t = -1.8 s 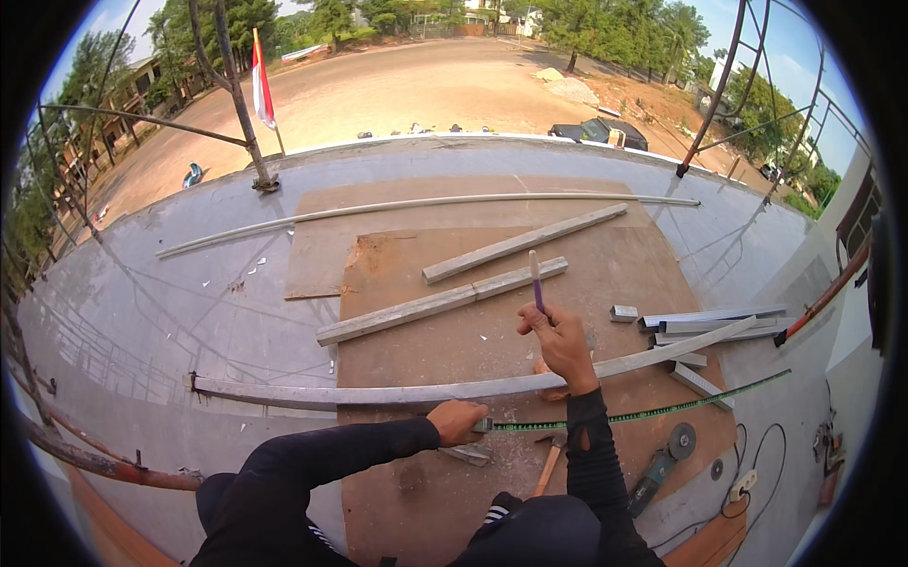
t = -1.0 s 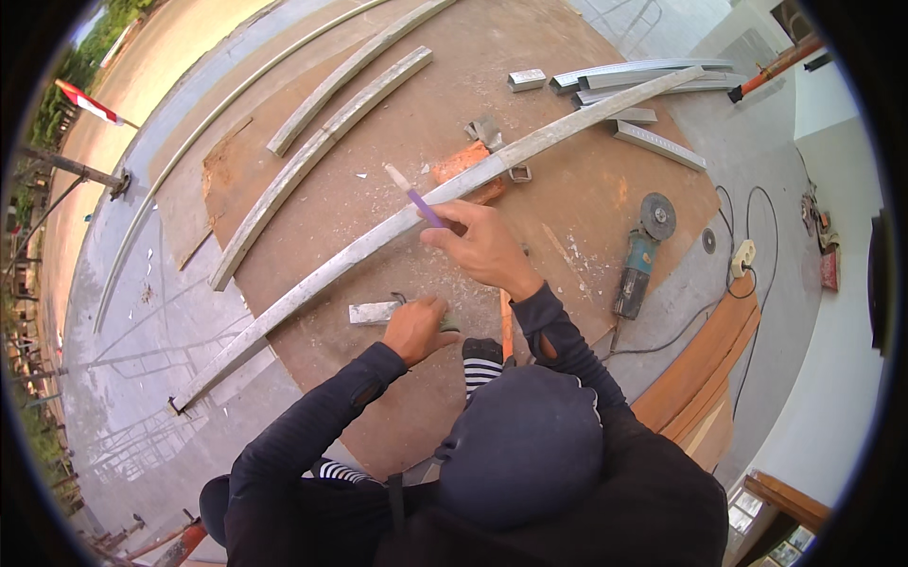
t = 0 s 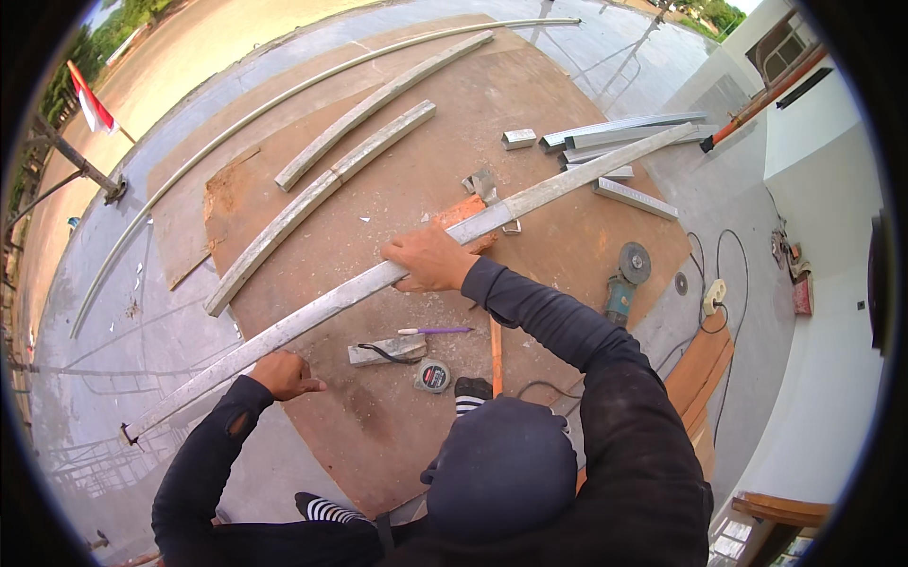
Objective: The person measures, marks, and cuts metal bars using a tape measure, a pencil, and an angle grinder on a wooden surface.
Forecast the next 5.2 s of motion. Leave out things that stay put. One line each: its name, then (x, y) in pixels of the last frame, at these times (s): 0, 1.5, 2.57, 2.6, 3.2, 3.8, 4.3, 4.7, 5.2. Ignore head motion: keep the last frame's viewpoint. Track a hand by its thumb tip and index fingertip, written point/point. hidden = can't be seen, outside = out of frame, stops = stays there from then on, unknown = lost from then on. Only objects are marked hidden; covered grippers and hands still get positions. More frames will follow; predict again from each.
long square metal bar: (380, 278) (492, 178) (663, 158) (665, 158) (604, 75) (373, 136) (293, 270) (272, 329) (275, 367)
left hand: (322, 391)/(297, 385) (526, 242)/(503, 198) (643, 479)/(622, 377) (646, 480)/(624, 375) (599, 345)/(533, 259) (161, 433)/(151, 386) (196, 393)/(188, 369) (158, 445)/(154, 426) (159, 462)/(155, 445)
right hand: (402, 283)/(399, 256) (552, 314)/(536, 293) (630, 96)/(630, 104) (633, 95)/(633, 103) (590, 6)/(589, 19) (417, 96)/(412, 103) (326, 248)/(314, 246) (367, 252)/(364, 254) (321, 332)/(320, 330)

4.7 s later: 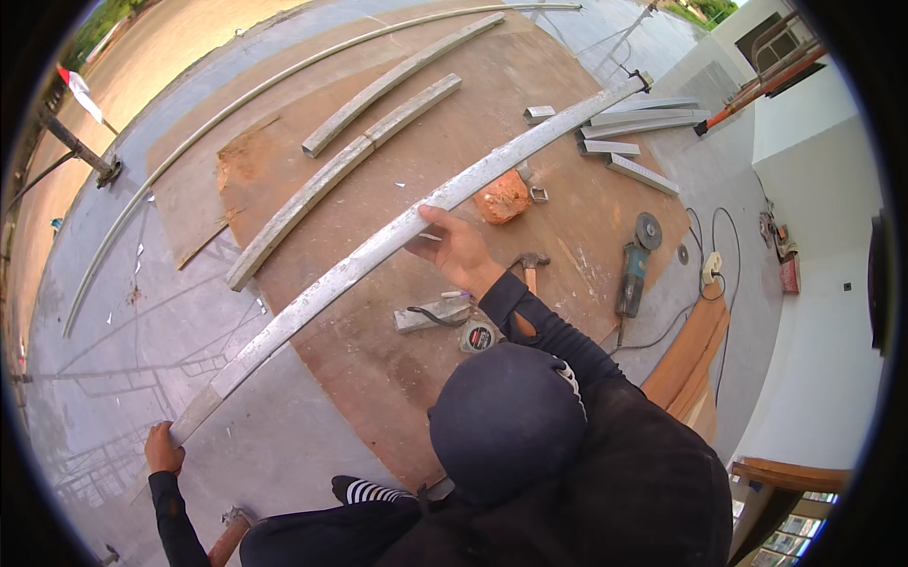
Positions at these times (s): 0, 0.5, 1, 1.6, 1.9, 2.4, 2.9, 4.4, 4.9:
long square metal bar: (321, 295) (313, 341) (308, 334) (328, 305) (412, 254) (412, 254) (412, 254) (412, 254) (355, 287)
teal angle grinder: (636, 262) (636, 262) (636, 262) (636, 262) (636, 262) (632, 258) (573, 212) (569, 221) (558, 197)
left hand: (175, 448)/(169, 428) (173, 467)/(168, 449) (183, 455)/(177, 437) (191, 435)/(181, 404) (192, 327)/(189, 300) (578, 305)/(563, 289) (556, 265)/(552, 278) (573, 301)/(540, 260) (399, 270)/(362, 248)
right hand: (425, 209)/(416, 212) (365, 297)/(362, 296) (377, 280)/(385, 282) (424, 250)/(419, 253) (616, 257)/(630, 253) (623, 269)/(618, 274) (572, 236)/(548, 225) (565, 227)/(552, 230) (559, 230)/(561, 216)

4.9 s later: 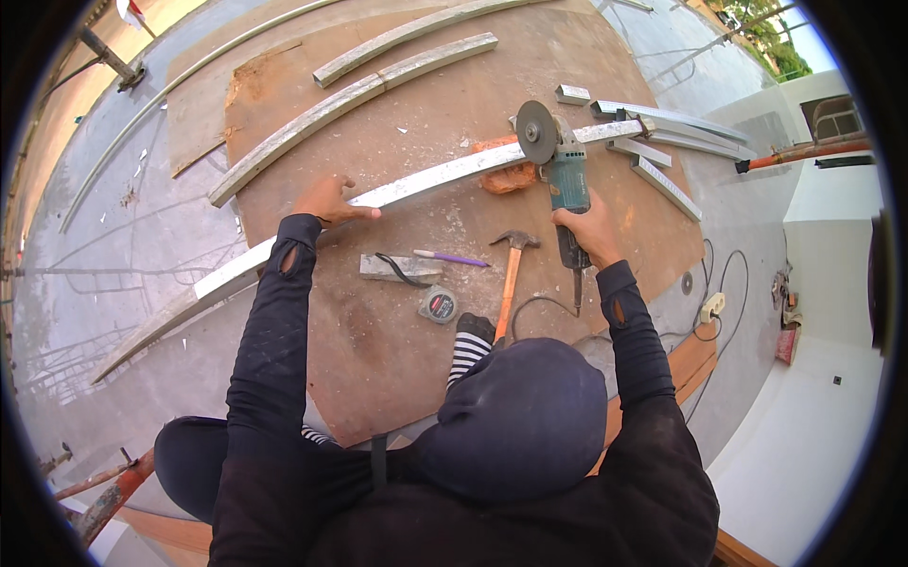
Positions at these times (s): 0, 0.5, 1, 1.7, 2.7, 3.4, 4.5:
teal angle grinder: (565, 180) (550, 171) (547, 169) (548, 169) (551, 182) stops
left hand: (378, 215)/(349, 186) (369, 221)/(346, 210) stops
right hand: (558, 216)/(565, 202) (546, 205)/(558, 186) (544, 203)/(556, 181) (543, 201)/(557, 180) (548, 223)/(559, 203) (543, 219)/(558, 197) (538, 226)/(553, 203)

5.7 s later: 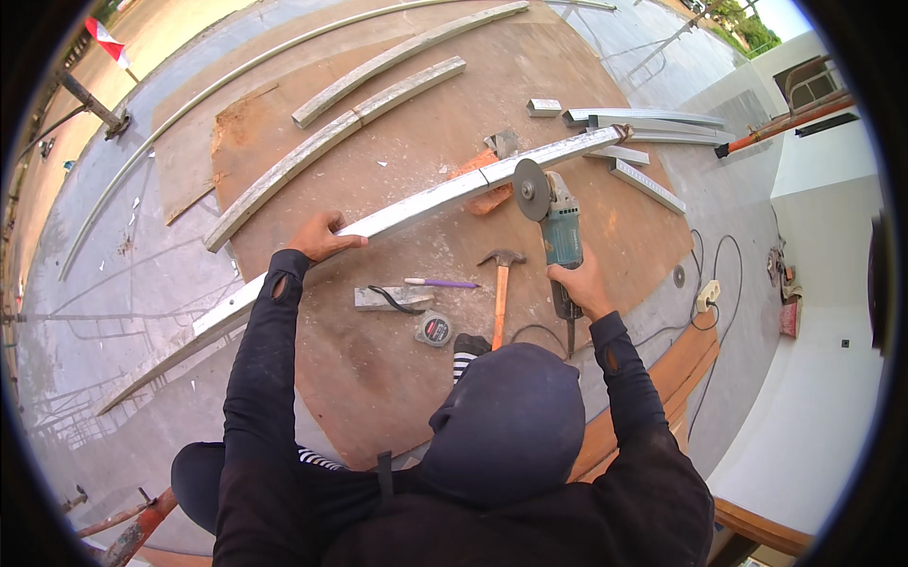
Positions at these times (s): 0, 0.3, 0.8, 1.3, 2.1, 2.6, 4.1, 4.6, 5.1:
long square metal bar: (321, 244) (322, 245) (316, 253) (316, 253) (317, 251) (315, 253) (297, 221) (315, 208) (315, 208)
teal angle grinder: (559, 231) (543, 210) (524, 194) (525, 195) (527, 210) (535, 228) (595, 281) stops
left hand: (363, 239)/(343, 234) (355, 221)/(339, 242) (359, 224)/(336, 245) (358, 223)/(335, 245) (357, 221)/(337, 241) (361, 220)/(337, 241) (309, 225)/(282, 214) (282, 199)/(262, 201) (231, 202)/(215, 205)
right hand: (552, 270)/(559, 250) (538, 248)/(546, 229) (522, 231)/(533, 213) (522, 229)/(534, 207) (525, 247)/(536, 225) (531, 264)/(551, 227) (594, 291)/(576, 293) (575, 299)/(573, 309) (576, 304)/(581, 311)

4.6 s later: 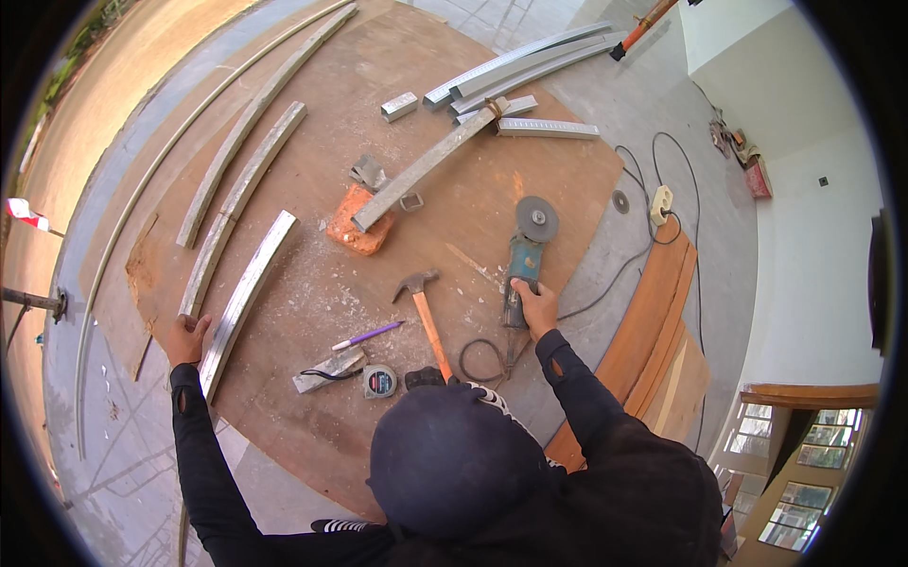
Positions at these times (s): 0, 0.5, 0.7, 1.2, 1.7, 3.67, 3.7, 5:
metal bar offcut with wire on its end: (427, 162) (427, 162) (427, 162) (428, 162) (330, 104) (289, 193) stops
short shiny square metal tube: (508, 108) (508, 108) (508, 108) (508, 108) (508, 108) (402, 208) (387, 213) (367, 219)
left hand: (208, 318)/(195, 327) (173, 339)/(163, 347) (167, 352)/(159, 359) (177, 374)/(170, 379) (160, 380)/(155, 385) (341, 258)/(335, 241) (336, 264)/(328, 247) (332, 270)/(310, 254)
right hand: (515, 282)/(519, 291) (517, 286)/(529, 288) (521, 292)/(541, 291) (412, 155)/(436, 137) (323, 105)/(341, 91) (436, 152)/(426, 150) (428, 162)/(419, 158) (440, 275)/(443, 272)

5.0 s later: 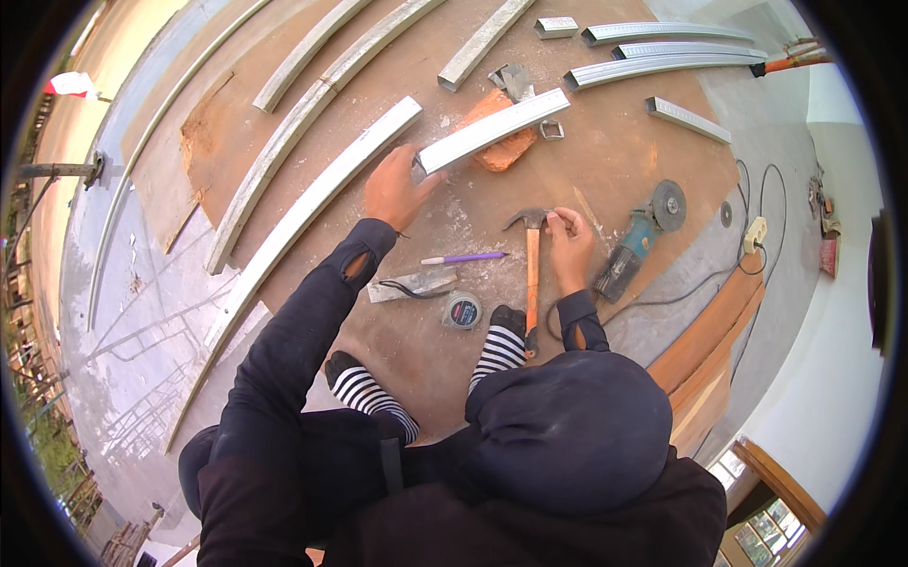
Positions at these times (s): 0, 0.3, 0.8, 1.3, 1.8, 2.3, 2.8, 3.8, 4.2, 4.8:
long square metal bar: (275, 241) (275, 241) (275, 241) (275, 241) (275, 241) (275, 241) (336, 170) (308, 202) (471, 161) (547, 117)
small white-stained metal scrap: (413, 285) (413, 285) (413, 285) (410, 288) (452, 244) (604, 184) stops
left hand: (443, 175)/(421, 149) (442, 174)/(418, 150) (444, 173)/(419, 148) (417, 126)/(388, 91) (312, 144)/(303, 120) (344, 162)/(336, 152) (339, 189)/(324, 163) (324, 213)/(303, 196) (522, 185)/(471, 146) (321, 296)/(326, 267)
right hand: (552, 216)/(554, 213) (542, 224)/(549, 219) (542, 239)/(556, 227) (450, 292)/(444, 271) (479, 269)/(492, 254) (598, 224)/(610, 220) (584, 225)/(583, 221) (475, 230)/(476, 225) (327, 325)/(314, 273) (666, 64)/(641, 55)

